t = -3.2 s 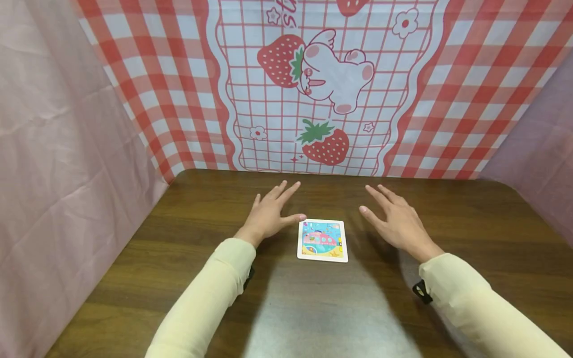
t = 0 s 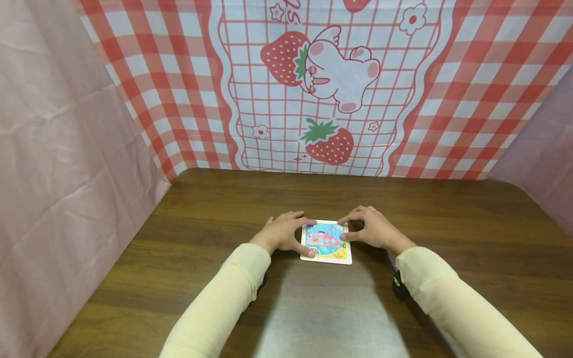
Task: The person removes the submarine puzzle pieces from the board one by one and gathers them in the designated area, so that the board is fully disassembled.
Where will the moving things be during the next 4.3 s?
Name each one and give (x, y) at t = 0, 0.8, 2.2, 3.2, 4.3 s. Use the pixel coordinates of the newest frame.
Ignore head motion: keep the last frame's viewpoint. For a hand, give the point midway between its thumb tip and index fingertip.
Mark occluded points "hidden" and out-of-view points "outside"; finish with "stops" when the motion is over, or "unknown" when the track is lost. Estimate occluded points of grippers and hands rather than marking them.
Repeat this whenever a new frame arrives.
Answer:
light blue corner puzzle piece: (338, 229) (340, 230) (367, 227) (375, 230) (373, 228)
right hand: (343, 230) (346, 231) (374, 227) (381, 230) (370, 228)

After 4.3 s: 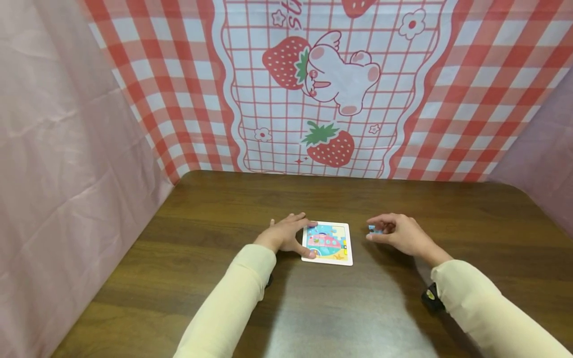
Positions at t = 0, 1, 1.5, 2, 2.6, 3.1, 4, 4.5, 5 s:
right hand: (371, 230) (346, 240) (345, 242) (349, 238) (350, 241) stops

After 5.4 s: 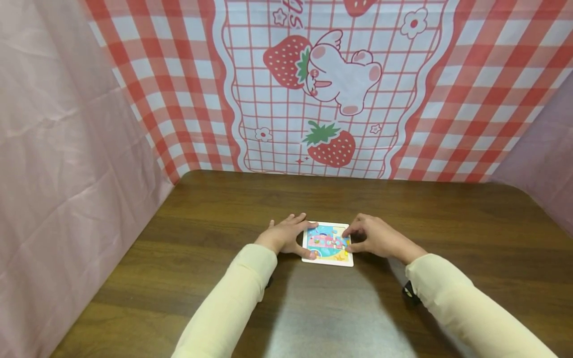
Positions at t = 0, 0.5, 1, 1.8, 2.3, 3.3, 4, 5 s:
pink and blue edge puzzle piece: (342, 242) (351, 239) (372, 230) (401, 232) stops
right hand: (347, 243) (357, 239) (377, 233) (408, 233) (408, 236) (388, 236) (358, 242) (344, 252)

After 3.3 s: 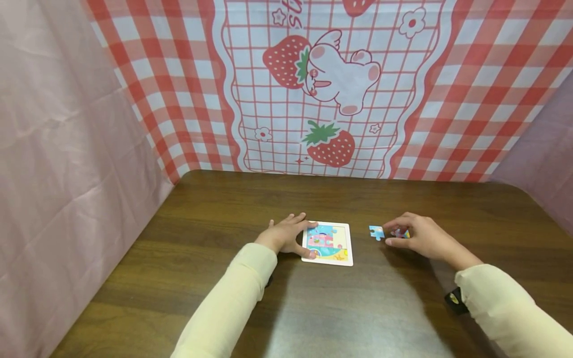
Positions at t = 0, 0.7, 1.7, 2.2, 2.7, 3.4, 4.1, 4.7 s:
yellow corner puzzle piece: (341, 255) (341, 255) (341, 255) (342, 250) (343, 250) (343, 251) (361, 242) (394, 234)
right hand: (388, 235) (357, 241) (343, 252) (346, 249) (348, 252) (349, 252) (368, 244) (400, 237)

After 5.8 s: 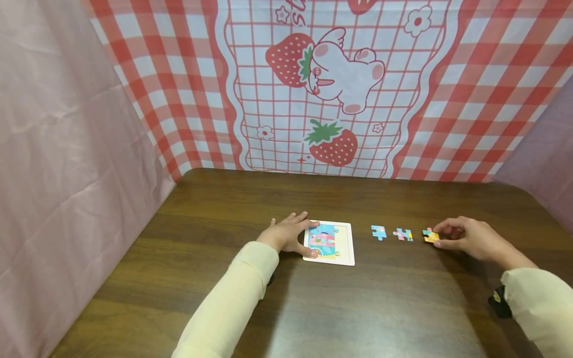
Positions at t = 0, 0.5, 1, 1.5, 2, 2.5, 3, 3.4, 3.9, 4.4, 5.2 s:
right hand: (436, 239) (437, 240) (431, 237) (410, 229) (383, 230) (360, 233) (344, 232) (340, 234) stops

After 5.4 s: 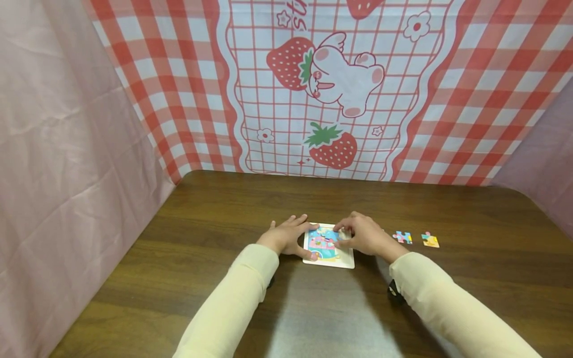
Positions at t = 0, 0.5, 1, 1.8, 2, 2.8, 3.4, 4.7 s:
blue edge puzzle piece: (331, 235) (332, 235) (348, 234) (381, 246) (383, 251) (384, 253) (384, 255) hidden
right hand: (338, 238) (340, 237) (356, 237) (387, 249) (389, 253) (390, 256) (380, 242) (335, 242)

